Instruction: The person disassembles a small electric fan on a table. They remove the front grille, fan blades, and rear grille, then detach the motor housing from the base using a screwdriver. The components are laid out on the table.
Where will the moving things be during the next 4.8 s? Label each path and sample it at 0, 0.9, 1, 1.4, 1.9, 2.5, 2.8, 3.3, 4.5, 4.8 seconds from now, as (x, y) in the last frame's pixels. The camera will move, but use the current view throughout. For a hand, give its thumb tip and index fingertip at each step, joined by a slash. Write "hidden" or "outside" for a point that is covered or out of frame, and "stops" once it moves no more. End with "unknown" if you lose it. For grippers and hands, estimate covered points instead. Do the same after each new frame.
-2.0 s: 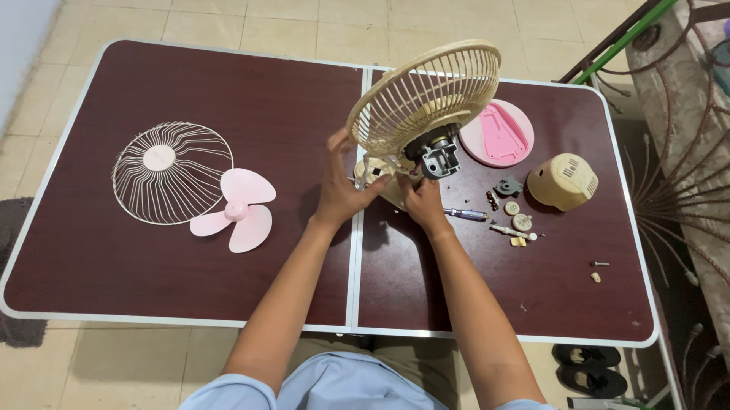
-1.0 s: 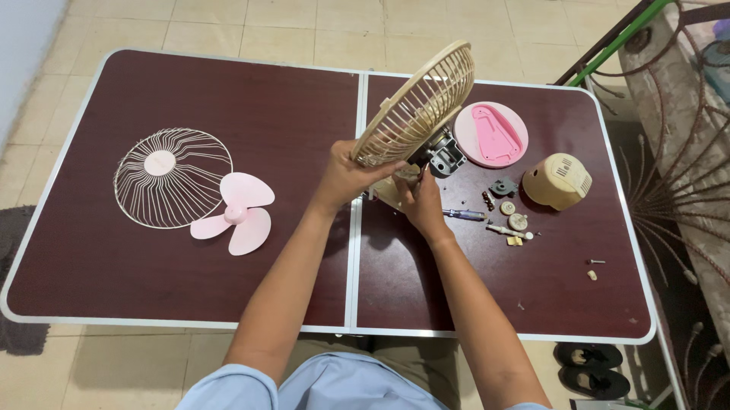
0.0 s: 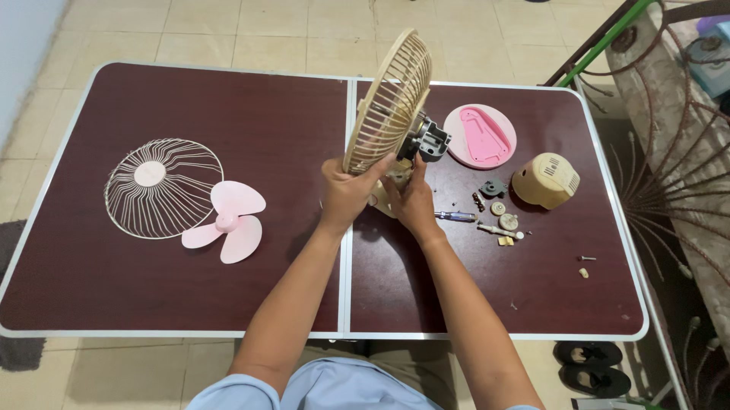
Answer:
cream rear grille with motor: (392, 107) (378, 82) (375, 79) (349, 72) (323, 84) (305, 103) (282, 116) (281, 125) stops
blue-handled screwdriver: (455, 216) (455, 216) (455, 216) (455, 216) (455, 216) (455, 216) (455, 216) (455, 216) (443, 207) (453, 198)
left hand: (390, 159)/(392, 147) (371, 140)/(371, 124) (367, 139)/(366, 122) (346, 129)/(343, 112) (328, 119)/(324, 111) (319, 129)/(310, 128) (318, 140)/(303, 134) (324, 146)/(304, 106) (439, 229)/(445, 196) (439, 219)/(446, 185)
right hand: (385, 180)/(414, 148) (382, 181)/(400, 148) (382, 182)/(399, 152) (390, 182)/(407, 157) (393, 182)/(409, 157) (393, 181)/(410, 156) (391, 183)/(411, 154) (391, 185)/(417, 149) (459, 209)/(454, 199) (473, 204)/(468, 194)

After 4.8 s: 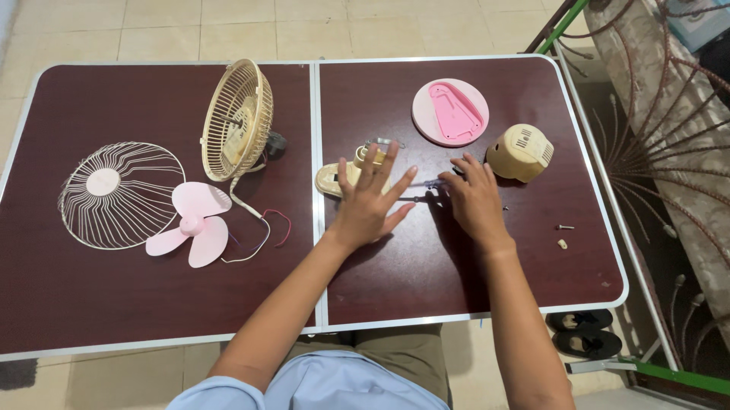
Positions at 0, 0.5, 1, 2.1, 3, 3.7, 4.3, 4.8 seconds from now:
cream fan stand: (349, 175) (372, 180) stops
blue-handled screwdriver: (427, 183) (468, 137) (424, 127) (381, 121) (374, 121) (371, 120) stops
left hand: (413, 206)/(416, 170) (378, 163)/(360, 121) (378, 157)/(372, 137) (378, 163)/(372, 144) stops
right hand: (448, 187)/(442, 177) (480, 147)/(489, 137) (446, 119)/(448, 111) (401, 108)/(423, 85) (393, 103)/(407, 80) (394, 102)/(401, 75) (389, 98)/(396, 78) (395, 96)/(407, 81)

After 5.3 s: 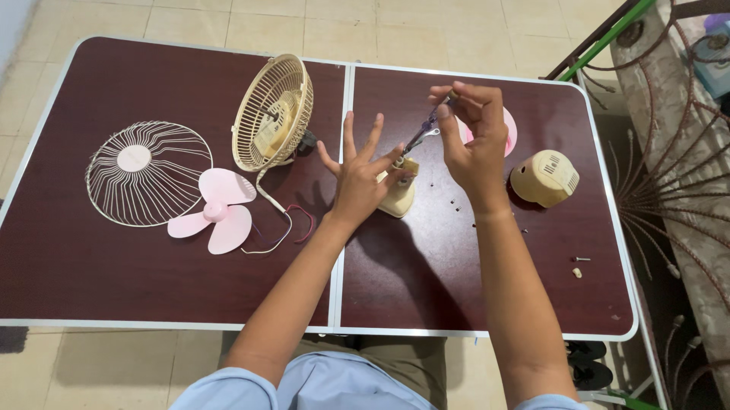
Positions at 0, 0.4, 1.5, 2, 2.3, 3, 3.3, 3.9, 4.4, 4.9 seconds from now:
blue-handled screwdriver: (428, 124) (431, 123) (430, 124) (429, 123) (438, 122) (441, 122) (438, 125) (443, 130) (448, 131) (454, 130)
right hand: (439, 107)/(454, 89) (444, 108)/(460, 88) (442, 109)/(455, 88) (440, 109)/(455, 89) (451, 104)/(473, 88) (455, 109)/(482, 92) (449, 114)/(477, 91) (455, 127)/(480, 100) (463, 127)/(488, 104) (471, 126)/(497, 106)

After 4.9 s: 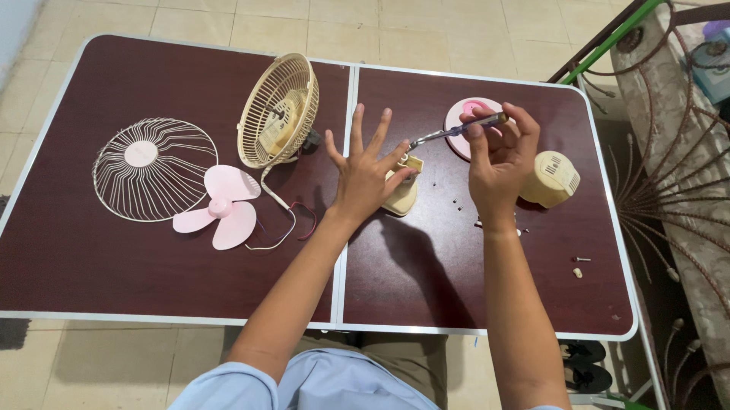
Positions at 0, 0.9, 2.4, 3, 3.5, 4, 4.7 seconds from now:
cream fan stand: (403, 189) (403, 187) (403, 187) (403, 188) (404, 187) (385, 180) (385, 180)
blue-handled screwdriver: (459, 130) (480, 150) (440, 205) (431, 184) stops
curved metal link arm: (431, 134) (431, 134) (431, 134) (431, 134) (426, 143) (449, 158) (466, 189)
left hand: (416, 176)/(409, 151) (416, 174)/(407, 149) (416, 173)/(408, 148) (415, 174)/(409, 148) (414, 175)/(408, 146) (441, 191)/(434, 153) (456, 232)/(461, 200)
right hand: (475, 126)/(502, 106) (496, 146)/(522, 131) (435, 221)/(441, 213) (440, 152)/(441, 129) (442, 147)/(432, 128) (457, 162)/(459, 157) (472, 197)/(474, 192)

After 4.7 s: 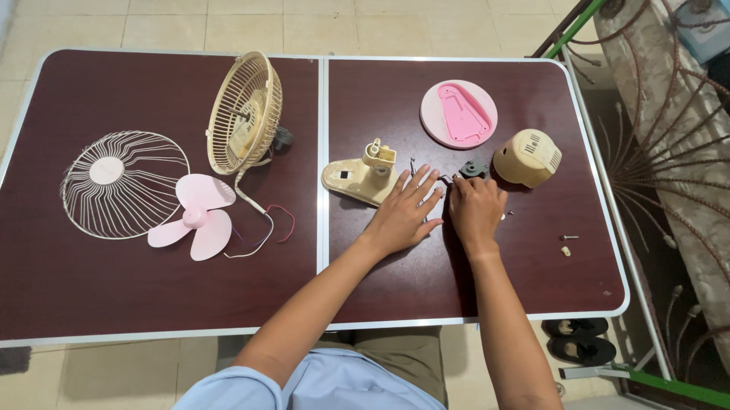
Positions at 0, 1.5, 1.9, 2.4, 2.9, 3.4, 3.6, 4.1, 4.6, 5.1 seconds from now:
cream fan stand: (363, 177) (363, 177) (363, 177) (363, 177) (358, 176) (363, 134) (336, 112) (330, 78) (329, 79) (331, 107)
left hand: (440, 224)/(441, 191) (356, 212)/(337, 168) (356, 210)/(339, 170) (357, 209)/(340, 170) (345, 197)/(346, 166) (316, 148)/(317, 126) (291, 124)/(286, 103) (268, 99)/(270, 95) (288, 107)/(281, 87) (307, 122)/(292, 93)
right hand: (454, 185)/(456, 180) (372, 198)/(390, 167) (374, 193)/(392, 167) (375, 193)/(393, 166) (375, 184)/(389, 166) (386, 131)/(409, 107) (359, 180)/(386, 85) (398, 106)/(382, 88) (400, 85)/(404, 73) (421, 77)/(406, 61)

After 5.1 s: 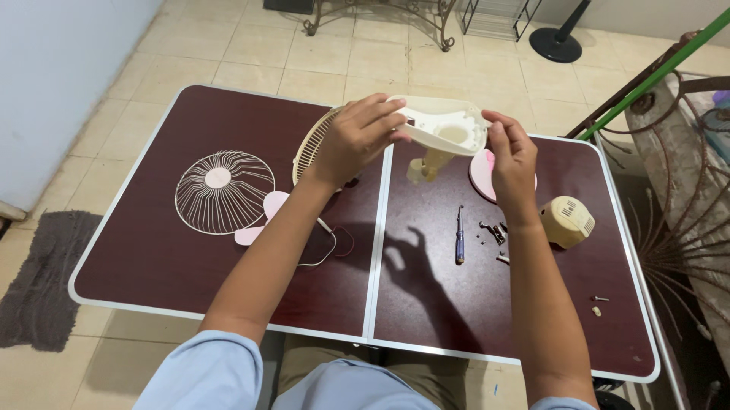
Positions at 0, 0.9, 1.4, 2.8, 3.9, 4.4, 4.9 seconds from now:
cream fan stand: (440, 131) (464, 132) (462, 107) (450, 138) (427, 184) (416, 177) (416, 177)
left hand: (408, 142)/(402, 121) (408, 141)/(418, 96) (408, 131)/(405, 87) (396, 161)/(404, 148) (400, 217)/(408, 193) (376, 194)/(378, 155) (332, 207)/(326, 146)
right hand: (493, 123)/(482, 111) (491, 131)/(484, 129) (488, 144)/(499, 107) (496, 157)/(467, 147) (425, 198)/(458, 166) (410, 179)/(435, 143) (358, 185)/(364, 146)

